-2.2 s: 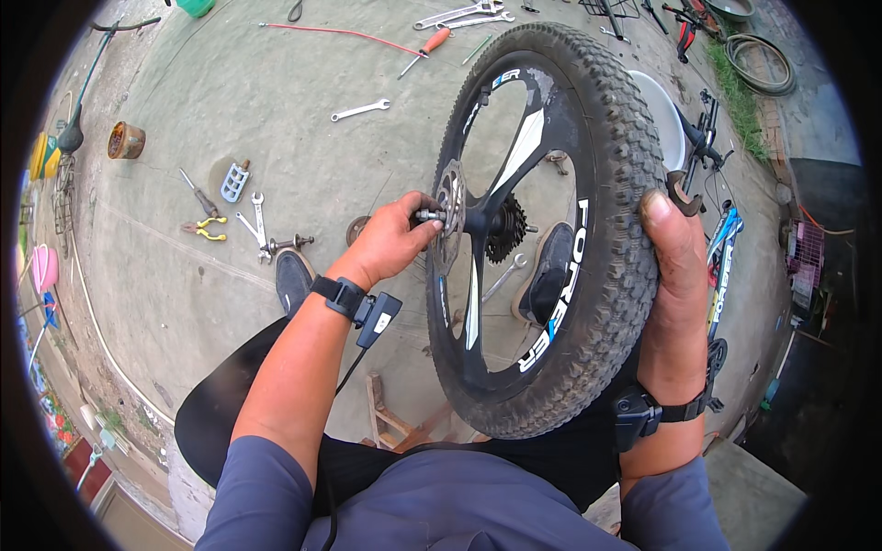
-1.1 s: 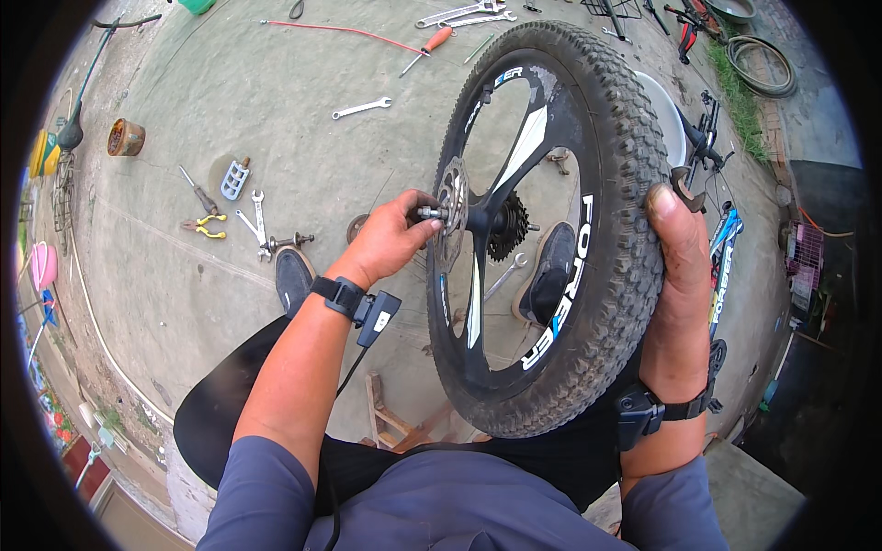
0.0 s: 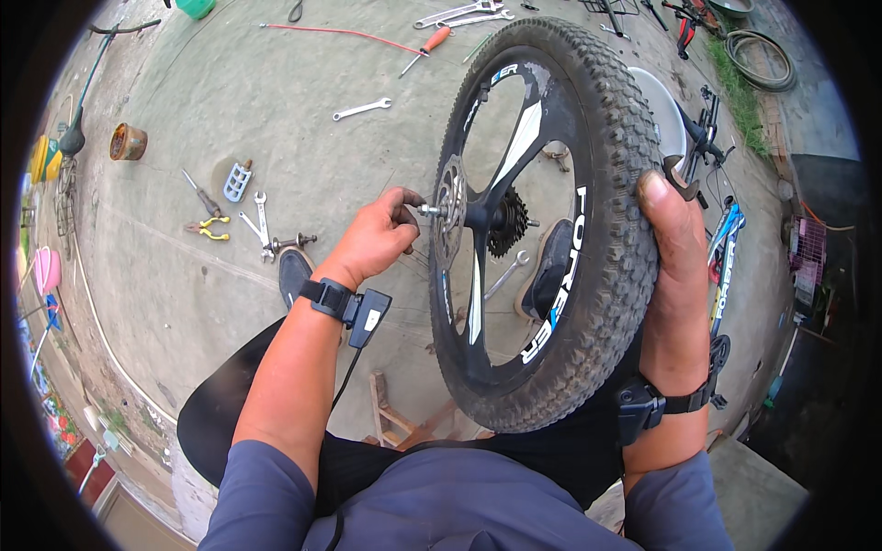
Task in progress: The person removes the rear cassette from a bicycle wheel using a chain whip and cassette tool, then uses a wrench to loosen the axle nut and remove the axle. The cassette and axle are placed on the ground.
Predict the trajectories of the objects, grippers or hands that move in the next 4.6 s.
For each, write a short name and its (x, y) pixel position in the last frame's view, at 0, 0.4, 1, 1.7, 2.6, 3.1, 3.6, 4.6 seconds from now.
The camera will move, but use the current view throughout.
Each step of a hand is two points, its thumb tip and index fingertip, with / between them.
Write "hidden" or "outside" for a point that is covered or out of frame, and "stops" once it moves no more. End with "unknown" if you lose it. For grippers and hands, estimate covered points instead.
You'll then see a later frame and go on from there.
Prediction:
dark open-end wrench: (682, 185) (681, 183) (680, 181) (680, 179) (565, 214) (541, 228) (538, 228) (531, 235)
left hand: (411, 229)/(417, 211) (404, 226)/(410, 211) (411, 230)/(414, 210) (430, 207)/(427, 207) (428, 211)/(427, 206) (429, 203)/(423, 214) (417, 194)/(409, 218) (417, 199)/(412, 226)
right hand: (646, 177)/(608, 136) (645, 176)/(609, 131) (644, 175)/(603, 132) (645, 175)/(605, 131) (550, 216)/(552, 201) (530, 228)/(530, 216) (527, 231)/(528, 217) (523, 241)/(525, 230)

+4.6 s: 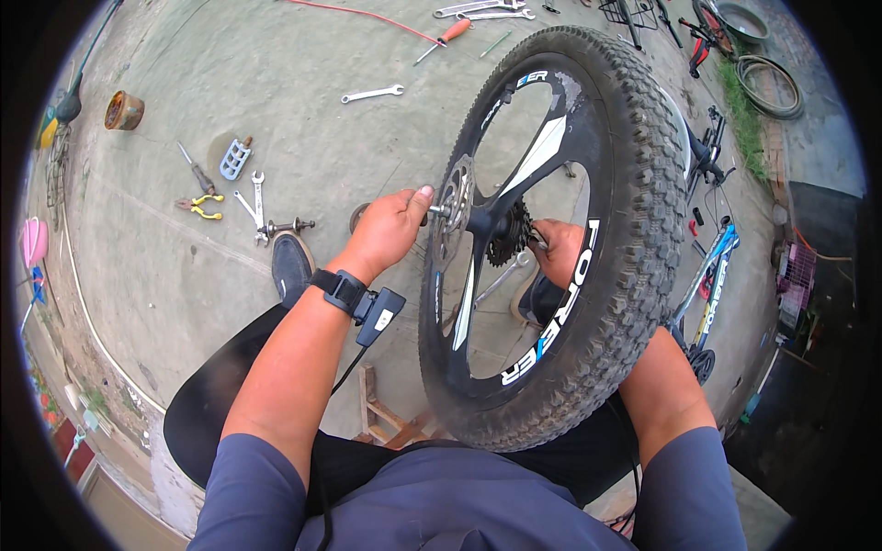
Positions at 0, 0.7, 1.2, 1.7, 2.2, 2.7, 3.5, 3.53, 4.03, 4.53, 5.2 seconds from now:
black bicycle wheel with cassette: (537, 234) (542, 233) (536, 231) (534, 230) (527, 228) (527, 229) (519, 229) (520, 228) (532, 237) (533, 233) (448, 208)
dark open-end wrench: (537, 238) (540, 238) (537, 236) (534, 236) (532, 236) (532, 239) (526, 240) (526, 239) (532, 263) (524, 258) (516, 248)
left hand: (428, 193)/(419, 219) (433, 198)/(432, 206) (431, 195)/(425, 208) (430, 198)/(425, 206) (426, 191)/(424, 203) (422, 188)/(412, 216) (416, 187)/(405, 220) (417, 187)/(407, 219) (432, 206)/(415, 220) (425, 201)/(411, 223) (410, 204)/(414, 196)
right hand: (529, 243)/(532, 232) (532, 243)/(535, 233) (529, 240)/(529, 230) (529, 239)/(528, 229) (517, 238)/(519, 227) (522, 236)/(525, 227) (524, 236)/(526, 235) (527, 235)/(526, 233) (536, 221)/(532, 248) (534, 224)/(528, 241) (527, 204)/(510, 228)

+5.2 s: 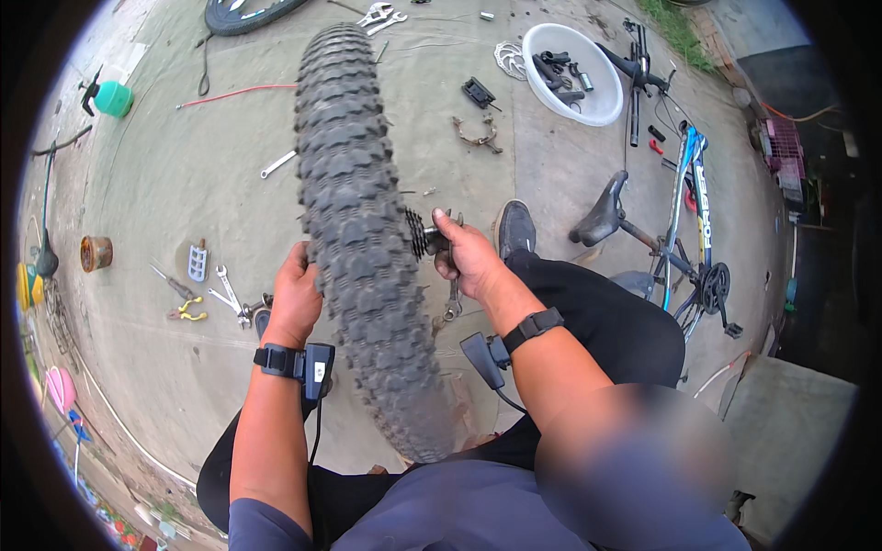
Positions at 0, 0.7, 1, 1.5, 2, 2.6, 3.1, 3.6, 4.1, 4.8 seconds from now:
black bicycle wheel with cassette: (365, 241) (324, 248) (320, 249) (323, 251) (315, 254) (302, 256) (426, 251) (476, 249) (467, 250) (464, 246)
dark open-end wrench: (449, 251) hidden hidden hidden (442, 294) (444, 286) hidden hidden hidden hidden
left hand: (327, 253)/(332, 243) (306, 254)/(310, 260) (306, 256)/(312, 257) (308, 256)/(312, 261) (312, 263)/(317, 264) (310, 262)/(316, 263) (334, 268)/(335, 266) (367, 270)/(355, 269) (356, 259)/(351, 279) (362, 255)/(357, 272)
right hand: (441, 205)/(437, 234) (419, 256)/(415, 246) (416, 254)/(413, 242) (431, 251)/(427, 240) (440, 291)/(438, 281) (438, 274)/(451, 272) (445, 225)/(446, 228) (466, 272)/(455, 274) (470, 263)/(462, 256) (485, 249)/(475, 231)

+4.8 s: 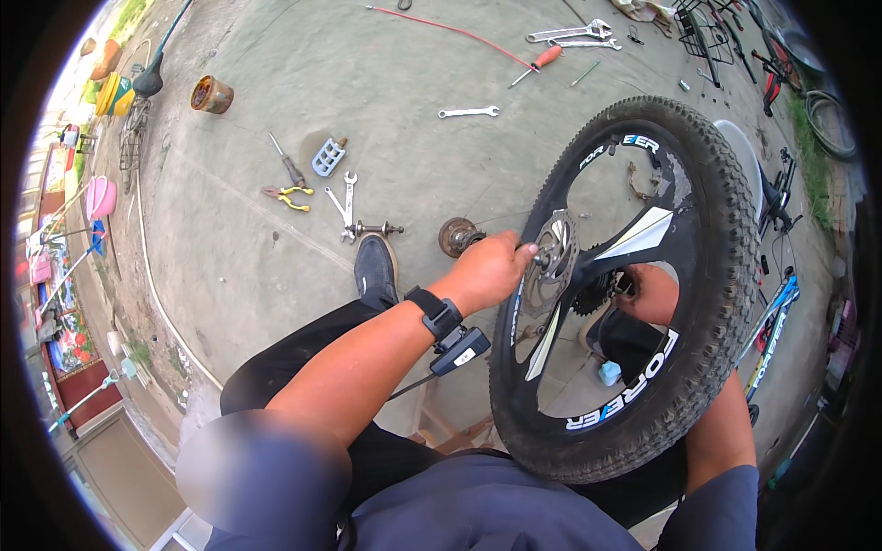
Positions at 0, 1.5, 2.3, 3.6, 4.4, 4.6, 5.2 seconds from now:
left hand: (531, 246)/(512, 257) (526, 249)/(521, 254) (522, 248)/(512, 270) (521, 247)/(507, 257) (521, 253)/(516, 242) (518, 258)/(512, 251) (520, 250)/(514, 243)
right hand: (622, 294)/(619, 274) (647, 263)/(644, 252) (614, 274)/(602, 286) (610, 271)/(602, 285) (614, 265)/(603, 279) stops

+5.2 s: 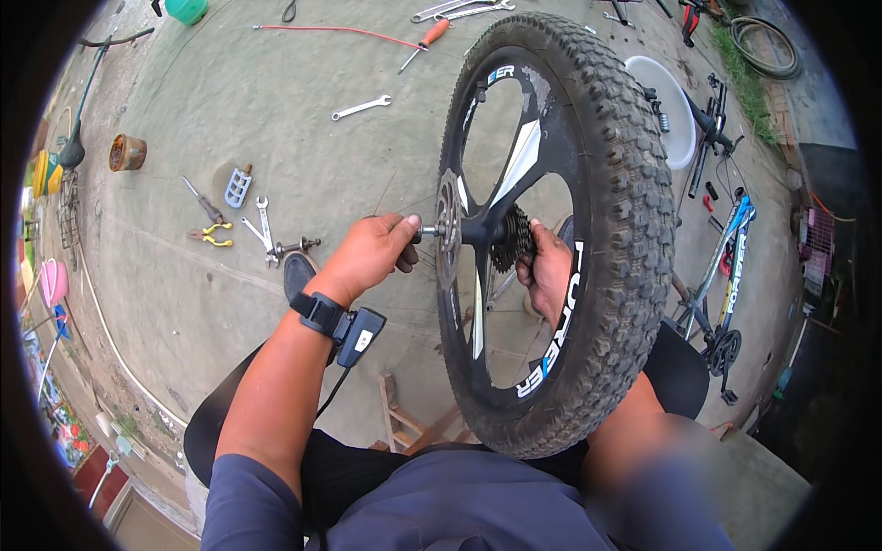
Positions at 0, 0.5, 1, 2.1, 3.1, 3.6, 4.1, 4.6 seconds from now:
black bicycle wheel with cassette: (542, 234) (542, 232) (542, 229) (543, 229) (430, 218) (444, 233) (368, 186) (346, 155)
small steel axle nut: hidden hidden hidden hidden (490, 224) (490, 224) (490, 224) (484, 204)
left hand: (420, 231)/(416, 225) (408, 230)/(411, 220) (415, 235)/(414, 225) (418, 233)/(409, 218) (309, 135)/(379, 141) (377, 206)/(348, 120) (236, 201)/(231, 164) (240, 169)/(230, 168)
right hand: (535, 221)/(527, 237) (535, 222)/(526, 237) (533, 219)/(524, 236) (536, 218)/(526, 234) (575, 193)/(562, 196) (557, 201)/(552, 202) (491, 239)/(497, 228) (478, 222)/(485, 215)

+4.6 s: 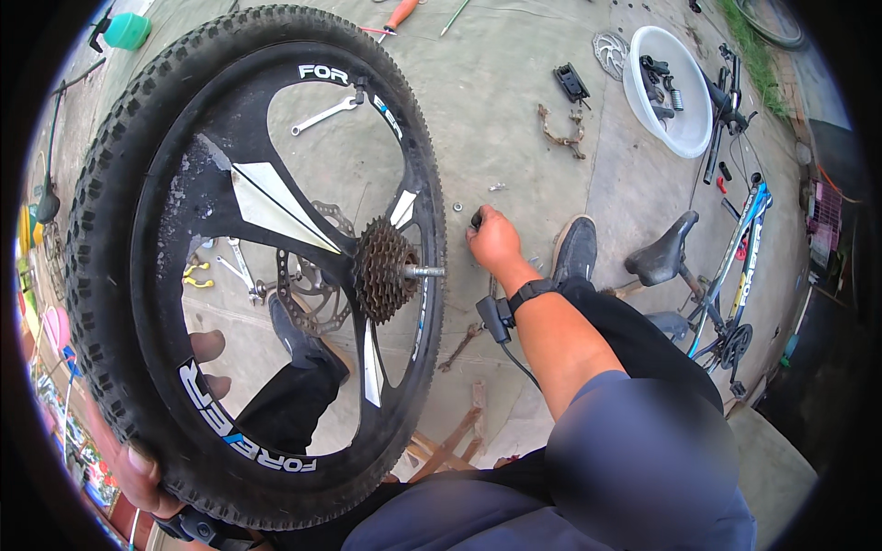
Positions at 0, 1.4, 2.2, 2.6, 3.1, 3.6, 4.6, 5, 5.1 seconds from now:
black bicycle wheel with cassette: (269, 264) (240, 315) (330, 489) (334, 489) (353, 473) (365, 455) (430, 520) (416, 523) (411, 523)
small steel axle nut: (477, 220) (480, 201) (562, 337) (503, 306) hidden hidden hidden (515, 318) (512, 319)
left hand: (135, 431)/(144, 306) (158, 494)/(139, 301) (315, 529)/(200, 332) (335, 534)/(209, 330) (493, 543)/(309, 403) (529, 543)/(417, 438) (494, 550)/(342, 442) outside/(341, 445) outside/(335, 446)
right hand: (472, 232)/(479, 222) (486, 183)/(483, 189) (553, 258)/(557, 247) (495, 265)/(498, 244) (524, 265)/(523, 240) (540, 270)/(536, 257) (524, 257)/(512, 268) (511, 265)/(503, 267) (510, 268)/(502, 264)

